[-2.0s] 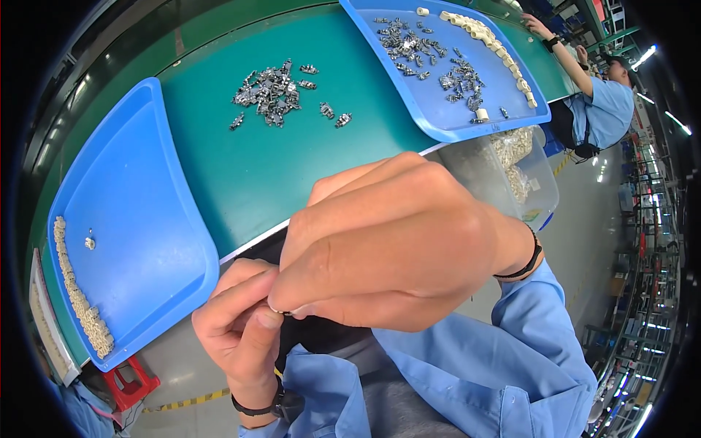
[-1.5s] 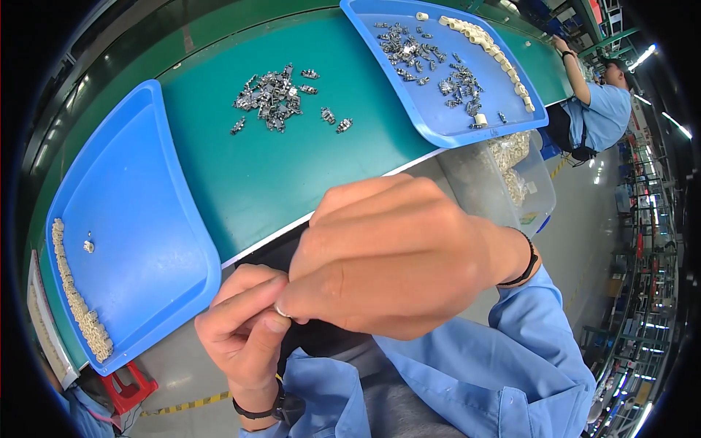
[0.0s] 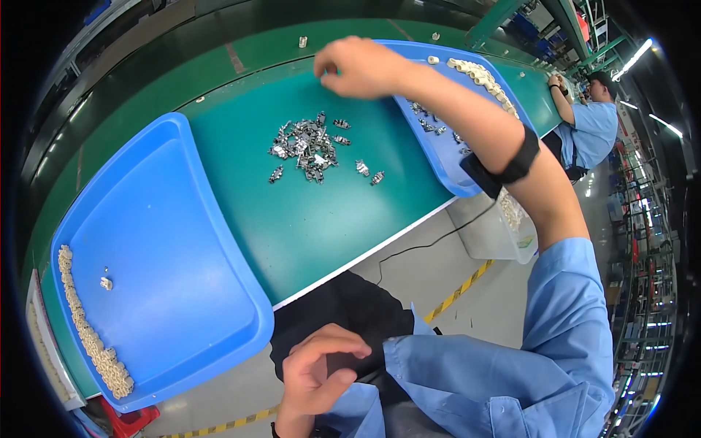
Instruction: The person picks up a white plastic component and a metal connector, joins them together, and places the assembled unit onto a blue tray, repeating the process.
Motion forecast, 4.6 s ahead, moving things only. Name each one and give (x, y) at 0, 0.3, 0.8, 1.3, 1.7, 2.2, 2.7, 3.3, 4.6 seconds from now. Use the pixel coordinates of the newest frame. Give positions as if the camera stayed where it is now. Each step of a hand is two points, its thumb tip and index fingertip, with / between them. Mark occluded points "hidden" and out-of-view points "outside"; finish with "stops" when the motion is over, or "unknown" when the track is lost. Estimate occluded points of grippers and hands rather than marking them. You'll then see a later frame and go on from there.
white plastic component: hidden hidden hidden hidden (63, 259) (169, 335) (317, 335) (347, 352) hidden
small metal connector: (341, 124) (337, 133) (331, 152) (360, 226) (341, 223) (344, 252) (349, 341) (346, 353) hidden
left hand: (353, 366)/(359, 346) (298, 417)/(304, 400) (76, 307)/(74, 301) (69, 259)/(61, 261) (65, 252)/(58, 255) (171, 333)/(151, 313) (317, 330)/(296, 324) (345, 340)/(322, 342) (339, 363)/(317, 350)
right hand: (326, 78)/(322, 70) (345, 125)/(340, 117) (353, 158)/(343, 150) (367, 224)/(367, 215) (351, 224)/(350, 216) (360, 244)/(352, 235) (367, 340)/(366, 336) (363, 354)/(362, 350) (280, 49)/(279, 42)

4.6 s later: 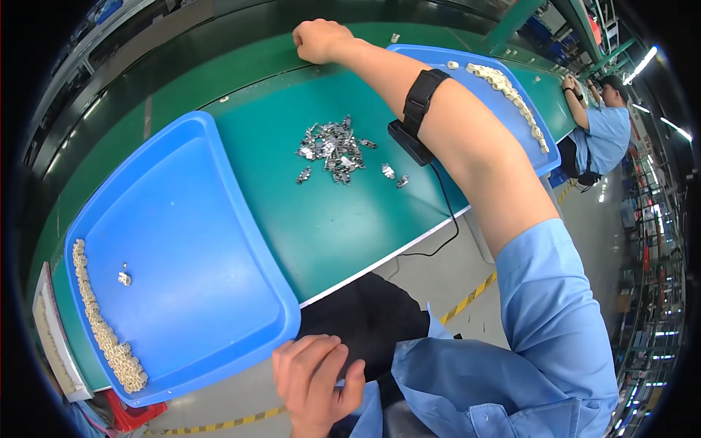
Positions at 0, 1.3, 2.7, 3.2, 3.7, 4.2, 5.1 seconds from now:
white plastic component: hidden hidden (119, 296) (278, 347) (350, 334) (365, 338) (361, 342)
small metal connector: hidden (348, 180) (326, 233) (351, 313) (362, 331) hidden hidden
left hand: (359, 359)/(339, 346) (79, 273)/(72, 270) (123, 297)/(114, 299) (296, 352)/(263, 344) (350, 342)/(342, 319) (357, 341)/(353, 313) (352, 344)/(333, 316)
right hand: (301, 49)/(299, 42) (368, 181)/(352, 172) (346, 235)/(335, 235) (376, 314)/(373, 319) (399, 324)/(394, 336) (406, 322)/(393, 337) (382, 343)/(364, 335)

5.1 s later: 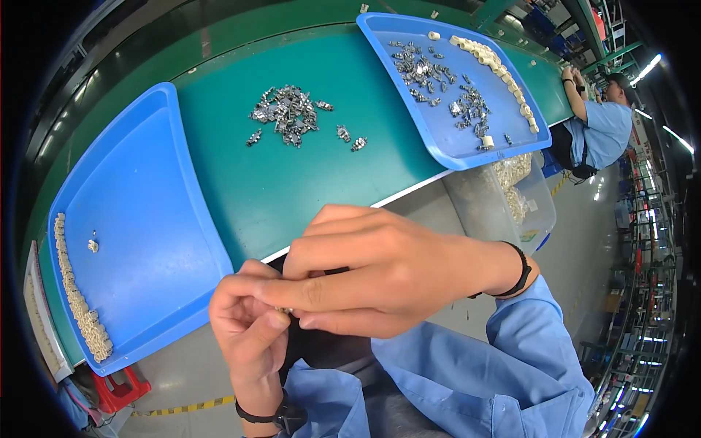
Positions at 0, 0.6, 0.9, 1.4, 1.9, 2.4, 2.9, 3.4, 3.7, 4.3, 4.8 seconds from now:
white plastic component: (285, 311) (248, 33) (270, 20) outside stops
white plastic component: hidden hidden hidden hidden hidden hidden (57, 257) (152, 309) (286, 304) (305, 322) (319, 320)
small metal connector: (324, 106) (324, 106) (324, 106) (324, 103) (324, 99) (319, 159) (317, 165) (305, 191) (306, 288) (315, 319) (322, 320)
left hand: (282, 314)/(265, 281) (253, 322)/(248, 292) (258, 349)/(265, 339) (221, 391)/(227, 379) (79, 291)/(76, 278) (59, 256)/(56, 256) (59, 251)/(55, 254) (149, 316)/(144, 302) (287, 318)/(276, 291) (305, 331)/(285, 302) (315, 334)/(298, 304)
right hand: (309, 315)/(284, 303) (250, 35)/(252, 24) (270, 28)/(272, 20) (331, 102)/(333, 93) (334, 105)/(332, 95) (330, 171)/(324, 153) (332, 170)/(324, 155) (322, 192)/(312, 184) (336, 266)/(321, 269) (356, 309)/(340, 305) (370, 320)/(357, 305)

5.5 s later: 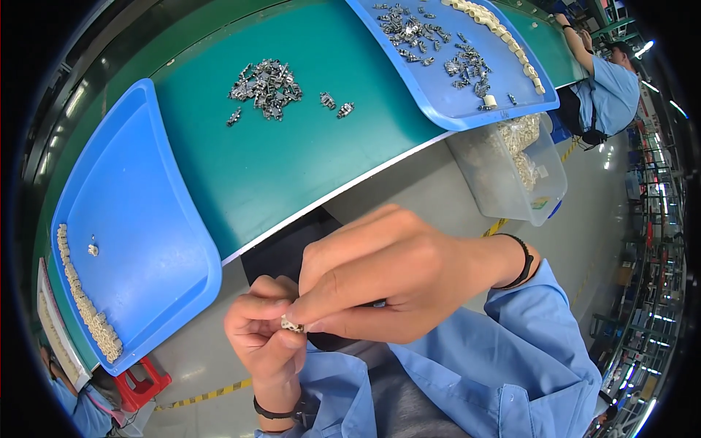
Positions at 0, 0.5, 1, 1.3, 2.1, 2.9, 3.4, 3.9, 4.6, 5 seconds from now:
white plastic component: (291, 323) (250, 307) (194, 221) (243, 0) outside stops
small metal connector: hidden hidden hidden hidden hidden (314, 123) (312, 157) (292, 169) (262, 187) (255, 195)
left hand: (298, 339)/(279, 299) (270, 319)/(249, 286) (249, 272)/(225, 220) (339, 320)/(337, 282) (193, 409)/(198, 358) (87, 318)/(87, 314) (86, 294)/(83, 298) (78, 286)/(76, 289) (143, 276)/(138, 272) (157, 270)/(151, 258)
right hand: (319, 323)/(297, 322) (274, 304)/(248, 290) (226, 228)/(207, 210) outside (287, 76)/(292, 62) (321, 127)/(307, 114) (326, 162)/(312, 152) (302, 169)/(295, 162) (265, 200)/(261, 189) (262, 200)/(260, 188)

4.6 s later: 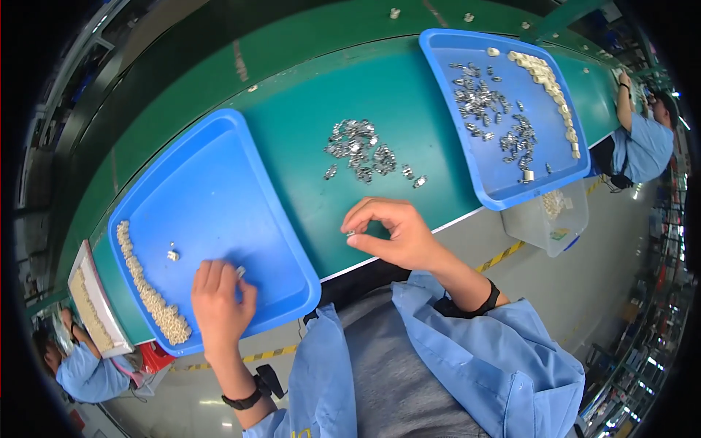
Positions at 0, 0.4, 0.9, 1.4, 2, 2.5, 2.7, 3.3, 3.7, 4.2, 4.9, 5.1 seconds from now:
white plastic component: (240, 272) (245, 268) (274, 289) (305, 307) (324, 312) (332, 319) (333, 319) (328, 324) (294, 150) (332, 35) (348, 33) (348, 33)
small metal connector: (350, 233) (346, 240) (324, 276) (322, 311) (333, 311) (343, 315) (345, 315) (337, 322) hidden hidden hidden hidden
left hand: (230, 283)/(229, 282) (243, 277)/(240, 269) (277, 295)/(266, 279) (298, 313)/(292, 290) (315, 315)/(315, 294) (321, 316)/(323, 299) (322, 317)/(324, 300) (319, 325)/(316, 310) (298, 290)/(298, 269) (260, 319)/(262, 307) (206, 321)/(212, 313) (211, 319)/(216, 313)
right hand: (352, 243)/(351, 236) (350, 243)/(351, 236) (337, 279)/(332, 267) (346, 307)/(365, 292) unknown

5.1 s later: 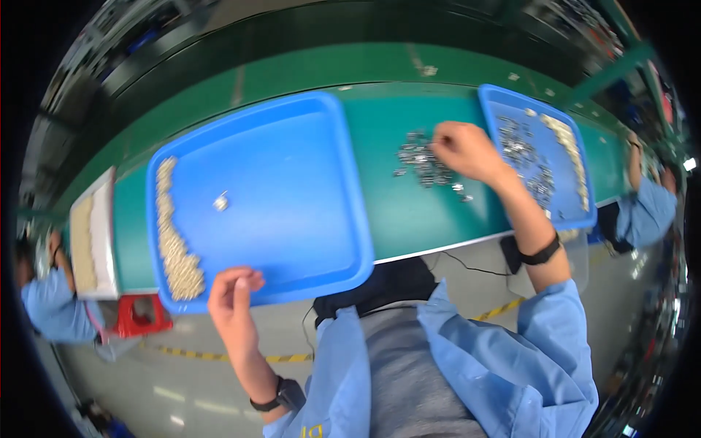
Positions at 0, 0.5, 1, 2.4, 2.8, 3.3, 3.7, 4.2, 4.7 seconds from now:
white plastic component: hidden hidden hidden (339, 238) (377, 258) (397, 266) (396, 269) (375, 247) (417, 65)
small metal connector: hidden hidden hidden (414, 210) (419, 243) (400, 266) (400, 269) hidden hidden
left hand: (241, 277)/(247, 274) (160, 229)/(154, 224) (155, 218)/(151, 219) (340, 242)/(335, 237) (375, 268)/(375, 242) (387, 278)/(387, 253) (389, 282)/(392, 257) (369, 261)/(371, 236) (334, 252)/(326, 223)
right hand: (437, 148)/(446, 147) (443, 157)/(442, 149) (437, 156)/(440, 151) (423, 217)/(420, 210) (423, 246)/(423, 232) (412, 265)/(414, 252) (413, 271)/(414, 259) (389, 252)/(384, 239) (420, 66)/(418, 58)

